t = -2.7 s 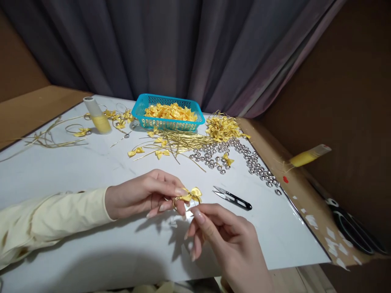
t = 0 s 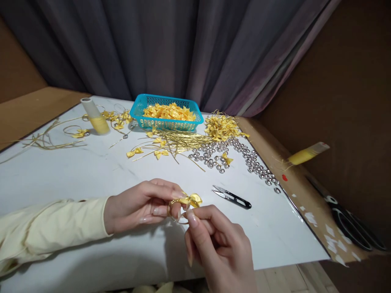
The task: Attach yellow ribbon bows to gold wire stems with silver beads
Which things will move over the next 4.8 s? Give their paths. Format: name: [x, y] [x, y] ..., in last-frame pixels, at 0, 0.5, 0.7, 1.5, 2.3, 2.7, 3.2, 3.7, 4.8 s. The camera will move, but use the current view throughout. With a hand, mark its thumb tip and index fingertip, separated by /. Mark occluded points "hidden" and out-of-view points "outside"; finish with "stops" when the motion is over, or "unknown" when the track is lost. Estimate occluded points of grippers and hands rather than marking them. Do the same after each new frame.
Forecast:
yellow ribbon bow with gold wire loop: [191, 201] [190, 203] [190, 203] [190, 203] [188, 204] [188, 203] [189, 205] [188, 210] [189, 212]
left hand: [185, 197]/[182, 204] [183, 199]/[182, 208] [183, 200]/[182, 208] [183, 199]/[180, 208] [186, 202]/[179, 210] [186, 200]/[179, 209] [193, 205]/[182, 219] [191, 210]/[181, 225] [188, 211]/[179, 222]
right hand: [188, 213]/[186, 235] [189, 218]/[187, 240] [188, 218]/[183, 239] [189, 220]/[180, 216] [189, 219]/[179, 223] [190, 217]/[180, 216] [191, 223]/[180, 227] [187, 228]/[175, 235] [189, 232]/[178, 234]

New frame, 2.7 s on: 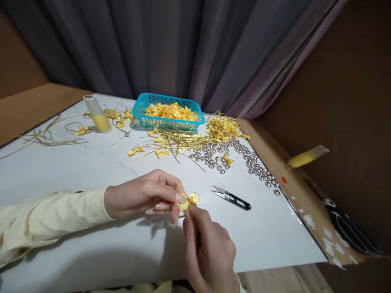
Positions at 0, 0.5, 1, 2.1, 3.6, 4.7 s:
yellow ribbon bow with gold wire loop: [189, 202] [190, 204] [189, 209] [190, 211] [188, 207] [184, 222]
left hand: [188, 199]/[180, 208] [194, 204]/[183, 217] [193, 209]/[182, 224] [190, 210]/[180, 221] [187, 202]/[181, 210] [186, 223]/[178, 228]
right hand: [191, 217]/[180, 215] [192, 222]/[181, 226] [187, 227]/[175, 234] [189, 232]/[178, 233] [186, 227]/[179, 236] [192, 225]/[188, 220]

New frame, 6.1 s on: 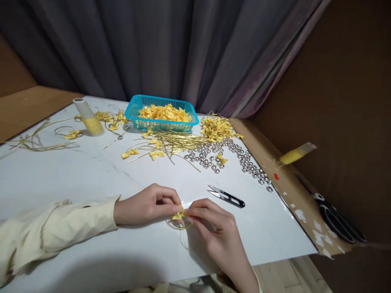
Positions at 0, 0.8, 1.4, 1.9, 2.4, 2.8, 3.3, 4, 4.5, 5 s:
yellow ribbon bow with gold wire loop: [180, 215] [182, 208] [187, 212] [179, 213] [178, 209] [184, 207] [184, 209] [183, 209] [180, 209] [177, 202]
left hand: [183, 209]/[181, 216] [185, 206]/[179, 217] [183, 210]/[179, 220] [179, 208]/[173, 219] [180, 204]/[178, 212] [182, 203]/[173, 214] [181, 204]/[172, 215] [181, 205]/[172, 215] [179, 203]/[173, 211] [181, 200]/[176, 207]
right hand: [191, 216]/[181, 217] [196, 211]/[184, 212] [200, 209]/[194, 210] [178, 205]/[180, 214] [180, 196]/[179, 209] [185, 216]/[186, 205] [190, 209]/[186, 200] [180, 211]/[190, 208] [176, 194]/[180, 212] [181, 197]/[182, 213]

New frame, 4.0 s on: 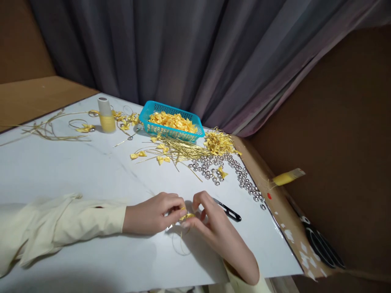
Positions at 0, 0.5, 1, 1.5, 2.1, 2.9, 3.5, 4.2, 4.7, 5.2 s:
yellow ribbon bow with gold wire loop: [187, 216] [185, 215] [183, 208] [184, 212] [187, 213] [189, 209] [185, 200] [183, 199] [184, 202] [184, 205]
left hand: [186, 212]/[176, 221] [183, 209]/[177, 216] [186, 206]/[180, 213] [184, 207]/[178, 216] [187, 208]/[176, 218] [187, 202]/[181, 213] [187, 196]/[181, 207] [185, 196]/[181, 207] [187, 198]/[179, 210] [185, 198]/[174, 209]
right hand: [184, 217]/[194, 216] [182, 201]/[184, 219] [188, 203]/[188, 219] [183, 200]/[189, 212] [237, 163]/[235, 179] [200, 187]/[207, 189] [191, 207]/[189, 204] [186, 204]/[188, 203] [189, 203]/[188, 202] [187, 206]/[188, 203]

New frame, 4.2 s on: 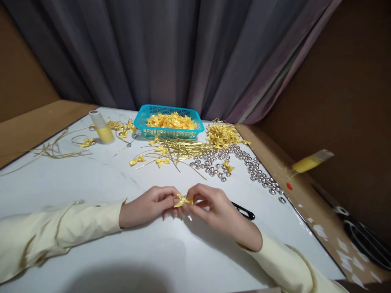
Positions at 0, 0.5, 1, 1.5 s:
yellow ribbon bow with gold wire loop: [183, 201] [183, 204] [182, 208] [181, 212]
left hand: [184, 198]/[182, 209] [184, 200]/[179, 213] [183, 201]/[174, 212] [184, 201]/[172, 216]
right hand: [187, 206]/[189, 205] [189, 205]/[188, 204] [184, 210]/[188, 205] [180, 214]/[183, 219]

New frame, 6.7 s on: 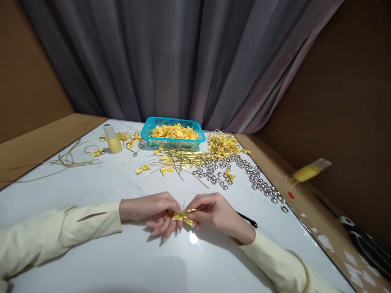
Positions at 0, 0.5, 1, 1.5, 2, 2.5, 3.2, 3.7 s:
left hand: [179, 214]/[178, 231] [181, 214]/[179, 232] [186, 216]/[181, 232] [185, 219]/[179, 235] [184, 218]/[183, 236] [182, 217]/[183, 236] [186, 211]/[176, 223] [189, 219]/[181, 234]
right hand: [185, 215]/[187, 217] [185, 223]/[184, 217] [187, 218]/[185, 221] [187, 221]/[184, 221] [194, 220]/[185, 212] [191, 212]/[189, 219] [191, 240]/[189, 246] [188, 195]/[187, 218]

